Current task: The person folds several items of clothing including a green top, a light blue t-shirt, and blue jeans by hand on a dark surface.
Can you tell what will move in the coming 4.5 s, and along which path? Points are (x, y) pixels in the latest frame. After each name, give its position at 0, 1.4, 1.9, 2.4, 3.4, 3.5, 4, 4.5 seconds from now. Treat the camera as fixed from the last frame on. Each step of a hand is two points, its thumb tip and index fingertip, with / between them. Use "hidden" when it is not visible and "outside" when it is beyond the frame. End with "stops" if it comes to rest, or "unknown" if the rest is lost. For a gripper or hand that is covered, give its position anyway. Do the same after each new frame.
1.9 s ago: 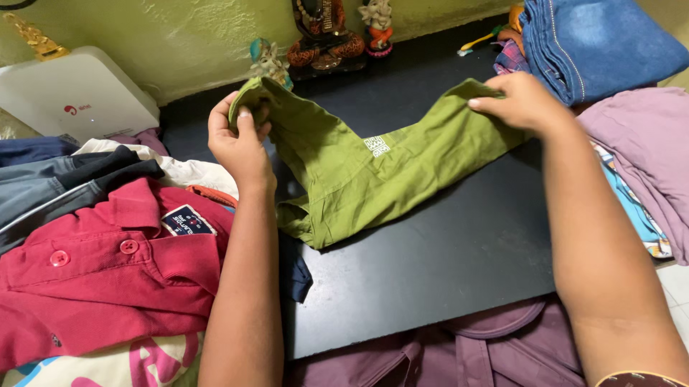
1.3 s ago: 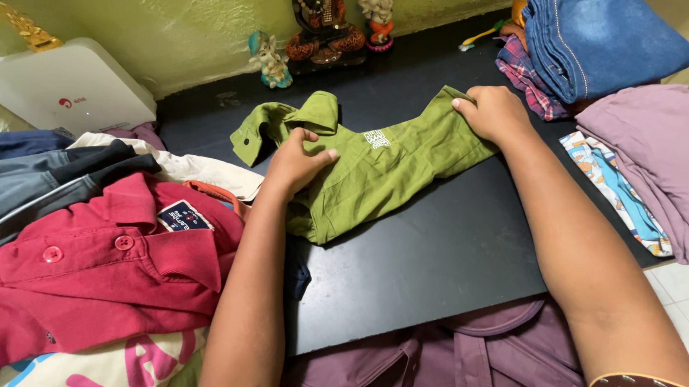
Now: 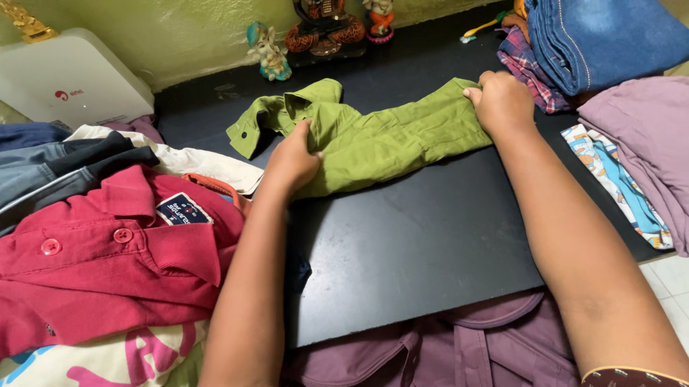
green top: (377, 145) (388, 140) (396, 160) (348, 142) (338, 160) (336, 151) (362, 114) (389, 110)
left hand: (322, 154)/(307, 118) (378, 167)/(362, 136) (400, 187)/(391, 167) (405, 186)/(398, 167) (406, 168)/(411, 146) (402, 166)/(410, 150) (369, 149)/(363, 139) (375, 159)/(363, 134)
right hand: (463, 91)/(484, 88) (436, 100)/(458, 71) (389, 116)/(386, 95) (297, 92)/(297, 94) (276, 122)/(283, 119) (269, 99)/(276, 96) (444, 71)/(429, 61) (500, 42)/(495, 39)

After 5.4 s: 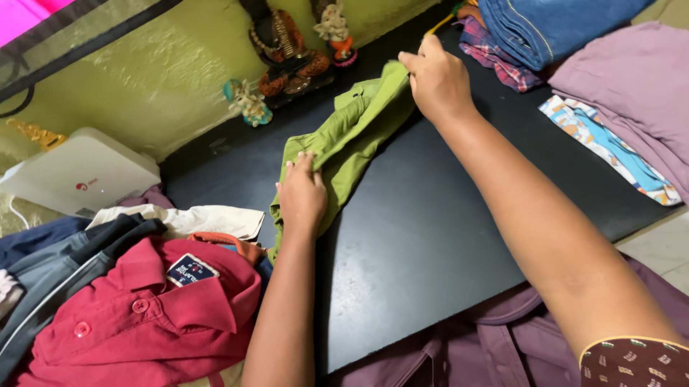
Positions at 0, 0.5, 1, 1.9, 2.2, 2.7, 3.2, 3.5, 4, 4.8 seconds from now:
green top: (344, 142) (340, 147) (365, 161) (374, 157) (371, 161) (348, 168) (356, 161) (362, 158) (357, 157) (365, 157)
left hand: (317, 171)/(311, 151) (319, 180)/(313, 157) (344, 193)/(352, 176) (317, 180)/(320, 173) (315, 183)/(311, 163) (284, 180)/(282, 170) (357, 198)/(350, 177) (353, 190)/(340, 163) (329, 176)/(322, 181) (325, 182)/(333, 167)
right hand: (413, 67)/(402, 60) (412, 108)/(398, 100) (430, 115)/(391, 95) (468, 131)/(455, 116) (436, 156)/(410, 120) (411, 160)/(385, 129) (448, 148)/(412, 118) (452, 131)/(425, 106) (435, 133)/(415, 113) (470, 148)/(430, 119)

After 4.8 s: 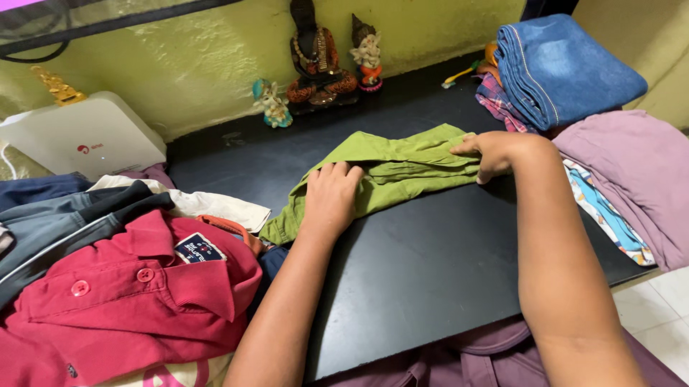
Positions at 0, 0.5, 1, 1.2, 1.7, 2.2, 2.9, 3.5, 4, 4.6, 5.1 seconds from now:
green top: (388, 172) (383, 176) (385, 175) (388, 176) (393, 175) (400, 173) (401, 170) (361, 155) (369, 175) (363, 174) (358, 174)
left hand: (348, 188)/(359, 175) (317, 185)/(321, 153) (309, 178)/(315, 158) (310, 180)/(316, 161) (309, 184)/(316, 168) (317, 180)/(323, 145) (357, 189)/(365, 190) (355, 180)/(361, 172) (342, 164)/(333, 147) (410, 222)/(410, 184) (415, 234)/(419, 192)
right hand: (485, 181)/(450, 149) (490, 183)/(454, 150) (480, 152)/(463, 144) (485, 111)/(474, 101) (498, 67)/(492, 58) (519, 72)/(517, 59) (510, 68)/(511, 55) outside outside (329, 156)/(318, 152) (336, 141)/(312, 145)

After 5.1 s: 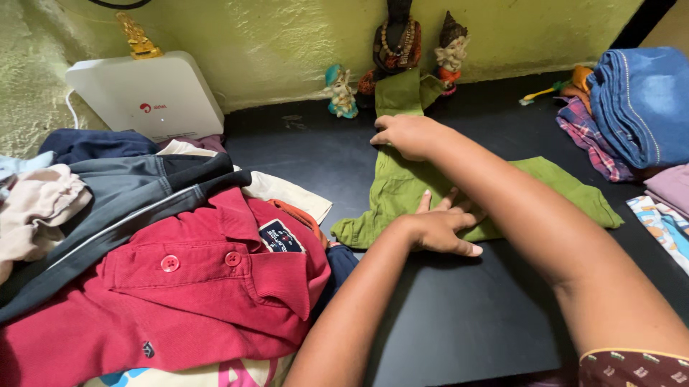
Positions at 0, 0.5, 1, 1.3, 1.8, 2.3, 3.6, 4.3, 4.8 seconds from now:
green top: (420, 183) (420, 179) (454, 196) (465, 202) (476, 205) (481, 198) (481, 200) (454, 188) (466, 181)
left hand: (478, 258)/(482, 214) (478, 232)/(471, 189) (454, 192)/(430, 167) (446, 189)/(425, 166) (442, 185)/(446, 178) (462, 219)/(445, 179) (409, 196)/(384, 196) (397, 143)/(404, 147) (399, 163)/(393, 144)
right hand: (401, 144)/(373, 143) (405, 113)/(411, 109) (458, 45)/(466, 46) (508, 64)/(518, 49) (550, 191)/(557, 178) (582, 193)/(580, 191) (431, 200)/(443, 165) (417, 243)/(412, 192) (430, 229)/(431, 212)

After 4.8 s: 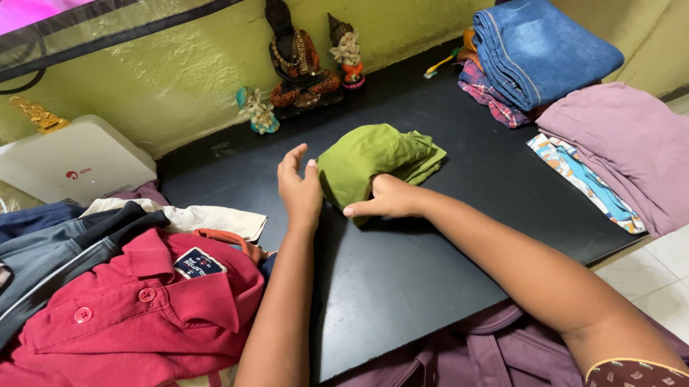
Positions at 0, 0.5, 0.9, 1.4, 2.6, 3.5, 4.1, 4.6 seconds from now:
green top: (375, 161) (396, 156) (394, 161) (390, 177) (382, 186) (383, 181) (383, 184) (360, 186)
folded blue jeans: (544, 52) (544, 52) (544, 52) (544, 52) (544, 52) (536, 48) (466, 65) (416, 119)
left hand: (313, 162)/(304, 147) (367, 179)/(352, 152) (376, 188)/(361, 162) (355, 177)/(348, 172) (348, 185)/(344, 168) (359, 195)/(337, 168) (359, 192)/(345, 190) (343, 174)/(339, 153)
right hand: (348, 214)/(355, 198) (400, 214)/(395, 183) (433, 166)/(444, 158) (372, 181)/(378, 146) (368, 170)/(363, 140) (537, 114)/(501, 61) (466, 33)/(456, 7) (363, 214)/(348, 164)

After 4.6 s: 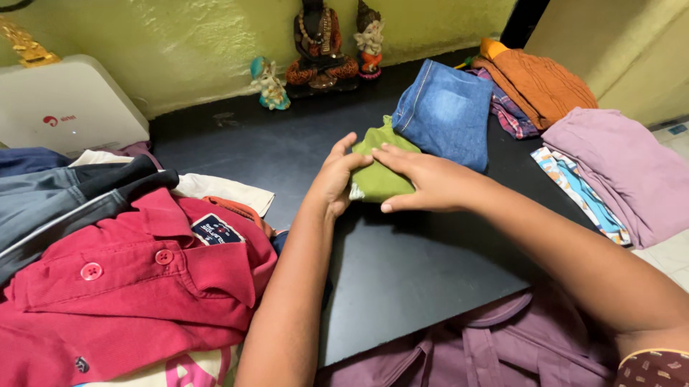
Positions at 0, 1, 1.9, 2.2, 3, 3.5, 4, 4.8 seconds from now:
green top: (382, 170) outside (547, 67) (561, 42) hidden hidden (560, 75) (560, 75)
folded blue jeans: (445, 113) (445, 113) (445, 113) (445, 113) (445, 113) (430, 105) (447, 108) (431, 86)
left hand: (366, 156)/(357, 136) (370, 171)/(373, 161) (374, 174)/(378, 167) (374, 173)/(377, 166) (376, 169)/(379, 159) (381, 171)/(384, 161) (387, 178)/(390, 167) (387, 182)/(390, 169)
right hand: (388, 196)/(378, 145) outside (516, 96)/(532, 74) (565, 74)/(566, 53) unknown

